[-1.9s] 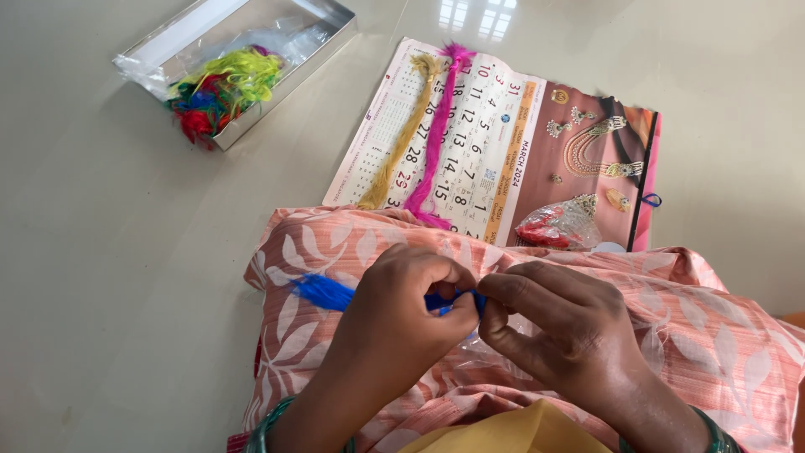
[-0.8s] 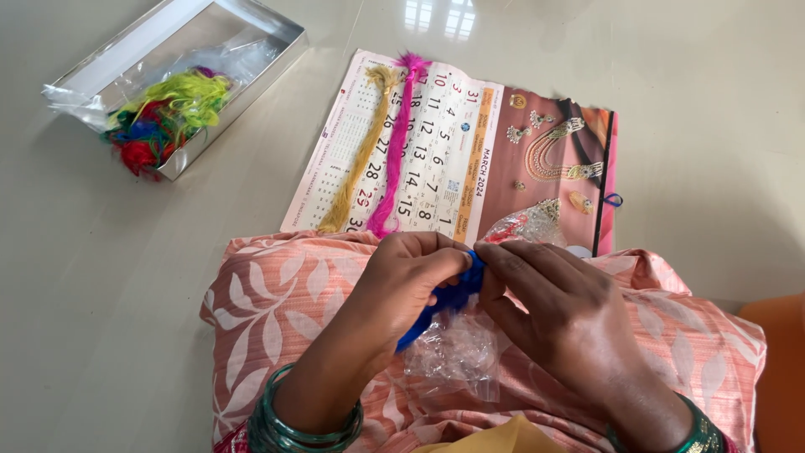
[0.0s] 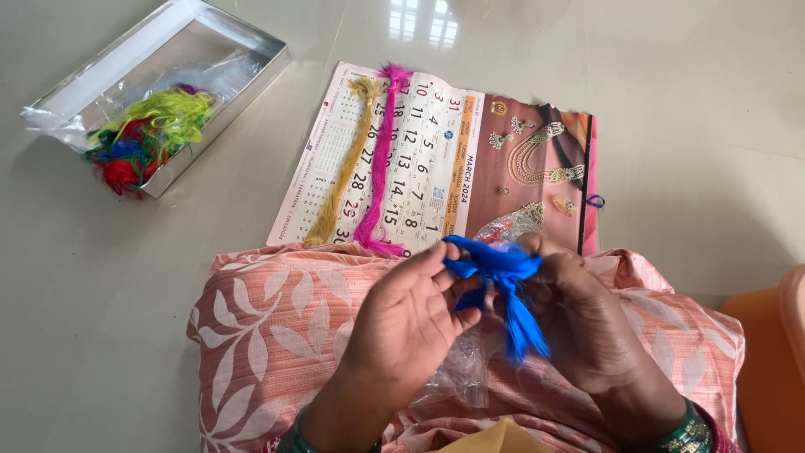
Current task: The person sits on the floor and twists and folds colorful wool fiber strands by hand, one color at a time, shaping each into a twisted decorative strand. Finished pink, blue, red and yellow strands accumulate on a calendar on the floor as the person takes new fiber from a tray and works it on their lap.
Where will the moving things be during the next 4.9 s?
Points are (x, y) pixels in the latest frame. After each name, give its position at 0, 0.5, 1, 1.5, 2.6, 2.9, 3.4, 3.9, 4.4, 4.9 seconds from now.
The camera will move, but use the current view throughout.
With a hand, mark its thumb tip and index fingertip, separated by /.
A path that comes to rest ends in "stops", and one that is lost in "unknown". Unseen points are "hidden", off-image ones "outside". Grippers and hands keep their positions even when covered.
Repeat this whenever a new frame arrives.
blue fiber strand: (498, 267) (460, 285) (426, 286) (487, 166) (342, 346) (360, 340) (359, 348) (341, 344) (343, 343) (351, 348)
left hand: (431, 247)/(453, 255) (332, 289)/(353, 272) (317, 310)/(341, 294) (350, 293)/(327, 220) (113, 445)/(107, 414) (191, 392)/(187, 347) (361, 381)/(372, 383) (327, 381)/(351, 379) (353, 375)/(374, 400) (362, 378)/(384, 419)
right hand: (541, 260)/(523, 256) (545, 246)/(523, 261) (365, 368)/(341, 330) (506, 124)/(474, 141) (533, 272)/(529, 249) (384, 358)/(375, 334) (385, 380)/(386, 353) (363, 405)/(354, 373) (392, 398)/(377, 364) (383, 386)/(382, 377)

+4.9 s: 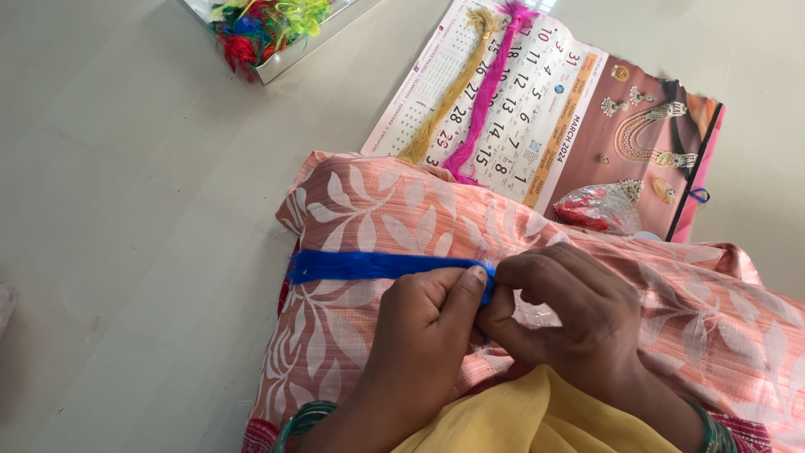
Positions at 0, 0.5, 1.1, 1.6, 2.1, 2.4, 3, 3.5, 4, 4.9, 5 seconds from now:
blue fiber strand: (440, 263) (466, 267) (390, 264) (469, 268) (460, 268) (479, 270) (491, 282) (481, 275) stops
left hand: (481, 274)/(489, 318) (479, 296)/(479, 286) (485, 313)/(476, 302) (465, 288)/(464, 290) (482, 299)/(477, 298) (468, 283)/(473, 283) (485, 288)/(487, 282) (479, 284)/(459, 253) (477, 282)/(461, 251) stops
right hand: (493, 289)/(501, 277) (505, 293)/(511, 282) (502, 303)/(500, 295) (507, 303)/(512, 278) (489, 308)/(496, 275) (512, 291)/(513, 276) (506, 297)/(509, 278) (522, 282)/(513, 266) (502, 302)/(505, 270) (531, 283)/(528, 245) (513, 289)/(514, 246)

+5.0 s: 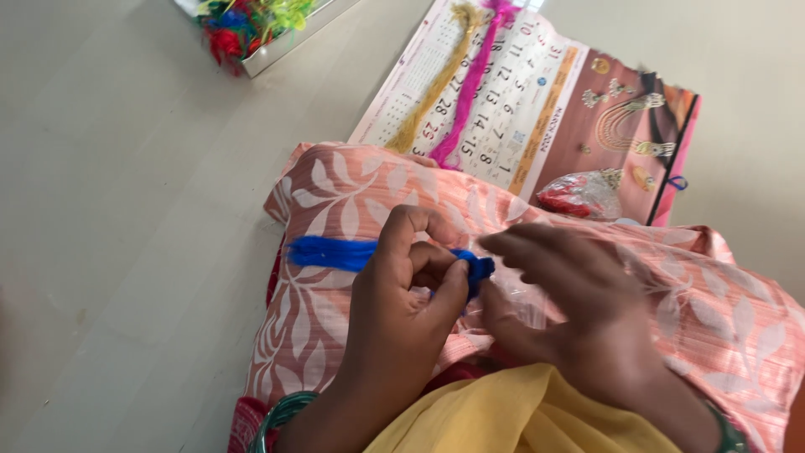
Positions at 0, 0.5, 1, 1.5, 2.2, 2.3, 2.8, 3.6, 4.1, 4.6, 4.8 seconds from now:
blue fiber strand: (468, 264) (499, 251) (504, 242) (523, 261) (526, 238) (524, 246) (526, 293) (516, 272) (571, 257) (540, 243) (546, 224)
left hand: (465, 270)/(449, 240) (490, 246)/(472, 209) (497, 242)/(487, 206) (504, 250)/(508, 211) (495, 238)/(516, 199) (507, 225)/(529, 176) (533, 251)/(555, 251) (511, 242)/(518, 201) (520, 260)/(539, 212) (536, 210)/(552, 190) (519, 207)/(541, 177)
right hand: (498, 281)/(499, 238) (525, 253)/(517, 232) (522, 256)/(518, 223) (569, 254)/(550, 252) (584, 242)/(564, 238) (584, 245)/(560, 237) (580, 234)/(561, 241) (557, 231)/(538, 204) (587, 191)/(556, 172) (578, 175)/(539, 165) (590, 156)/(555, 152)

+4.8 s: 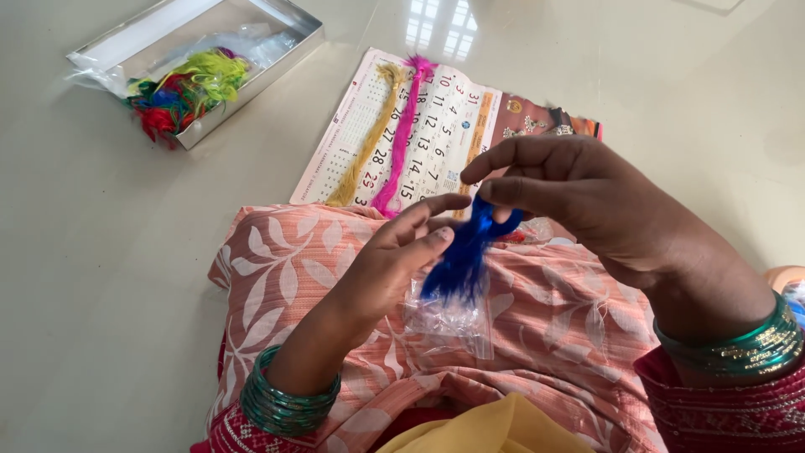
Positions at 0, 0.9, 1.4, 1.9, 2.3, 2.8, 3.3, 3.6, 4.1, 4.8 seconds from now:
blue fiber strand: (468, 249) (491, 282) (476, 238) (485, 244) (481, 230) (494, 230) (450, 236) (435, 248) (494, 187) (528, 148)
left hand: (448, 235)/(468, 204) (495, 247)/(497, 227) (470, 237)/(468, 238) (471, 254)/(463, 228) (469, 256)/(463, 245) (460, 279)/(461, 278) (423, 246)/(440, 260) (419, 214)/(436, 213) (422, 217)/(432, 219) (538, 111)/(528, 38)
right hand: (494, 186)/(468, 185) (492, 207)/(460, 207) (489, 238)/(471, 206) (521, 193)/(498, 185) (505, 188)/(498, 185) (535, 184)/(526, 156) (593, 177)/(604, 159) (510, 263)/(503, 221) (570, 154)/(548, 144) (567, 33)/(552, 39)

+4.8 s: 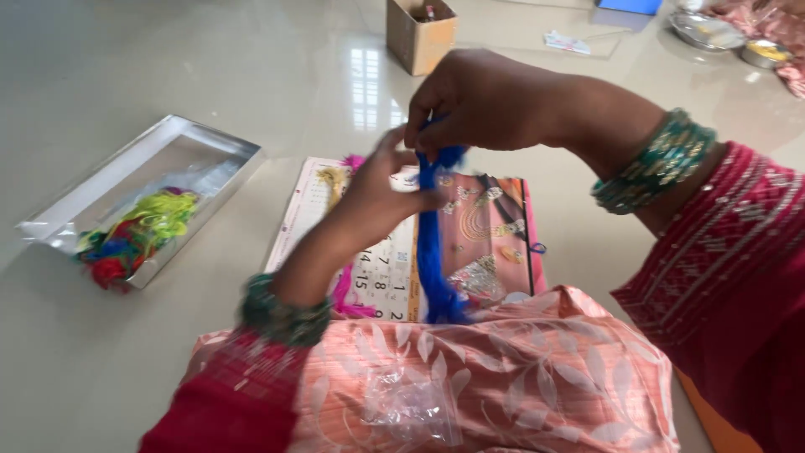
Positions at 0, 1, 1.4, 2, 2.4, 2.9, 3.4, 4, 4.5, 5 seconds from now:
blue fiber strand: (430, 233) (459, 187) (446, 219) (471, 172) (490, 201) (441, 192) (382, 238) (373, 233) (365, 227) (368, 241)
red fiber strand: (462, 297) (462, 297) (462, 297) (462, 297) (462, 297) (462, 297) (462, 297) (462, 297) (462, 297) (443, 278)
clear plastic bag: (475, 282) (475, 282) (475, 282) (475, 282) (475, 282) (475, 282) (475, 282) (475, 282) (475, 282) (460, 266)
left hand: (435, 196)/(412, 139) (409, 281)/(392, 232) (471, 171)/(477, 153) (422, 293)/(421, 291) (425, 277)/(402, 210) (447, 249)/(458, 255) (390, 305)/(387, 309) (375, 310)/(366, 309) (395, 303)/(376, 297) (379, 209)/(376, 203)
right hand: (423, 145)/(416, 149) (468, 100)/(466, 100) (454, 144)/(452, 143) (523, 58)/(524, 57) (492, 148)/(488, 148) (449, 107)/(445, 115) (385, 151)/(381, 157) (456, 184)/(452, 187) (482, 283)/(497, 283) (490, 256)/(494, 256)

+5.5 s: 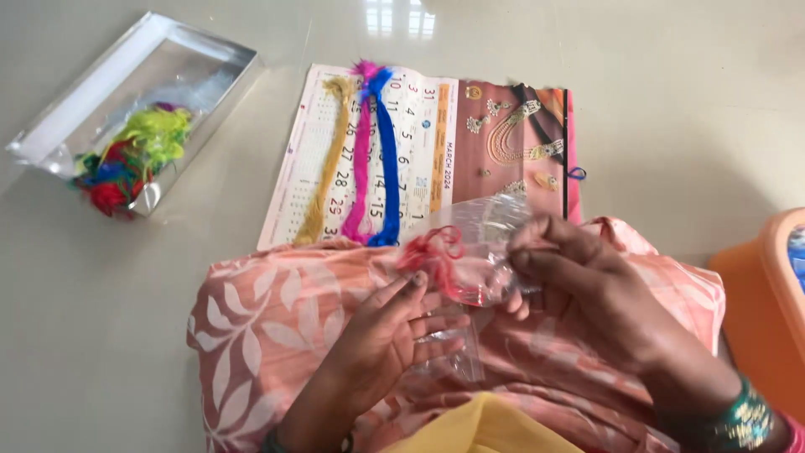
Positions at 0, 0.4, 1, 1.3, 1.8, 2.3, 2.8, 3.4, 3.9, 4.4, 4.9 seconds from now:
red fiber strand: (434, 258) (471, 289) (495, 304) (554, 303) (563, 327) (489, 314) (498, 306) (524, 301) (587, 318) (676, 304) (655, 275)
clear plastic bag: (478, 249) (510, 290) (527, 304) (433, 302) (450, 317) stops
left hand: (412, 275)/(433, 275) (450, 284)/(462, 277) (466, 308)/(475, 320) (386, 312)/(387, 337) (512, 337)/(499, 267) (480, 306)/(496, 314) (480, 309)/(495, 315) (455, 284)/(457, 230) (548, 317)/(543, 333) (591, 301)/(596, 316) (540, 235)/(542, 217)
right hand: (531, 251)/(516, 250) (558, 301)/(527, 291) (544, 309)/(525, 305) (622, 281)/(604, 279) (612, 275)/(578, 282) (545, 275)/(521, 284) (524, 288)/(500, 261) (549, 280)/(527, 250) (612, 312)/(587, 294) outside (688, 304)/(688, 283)

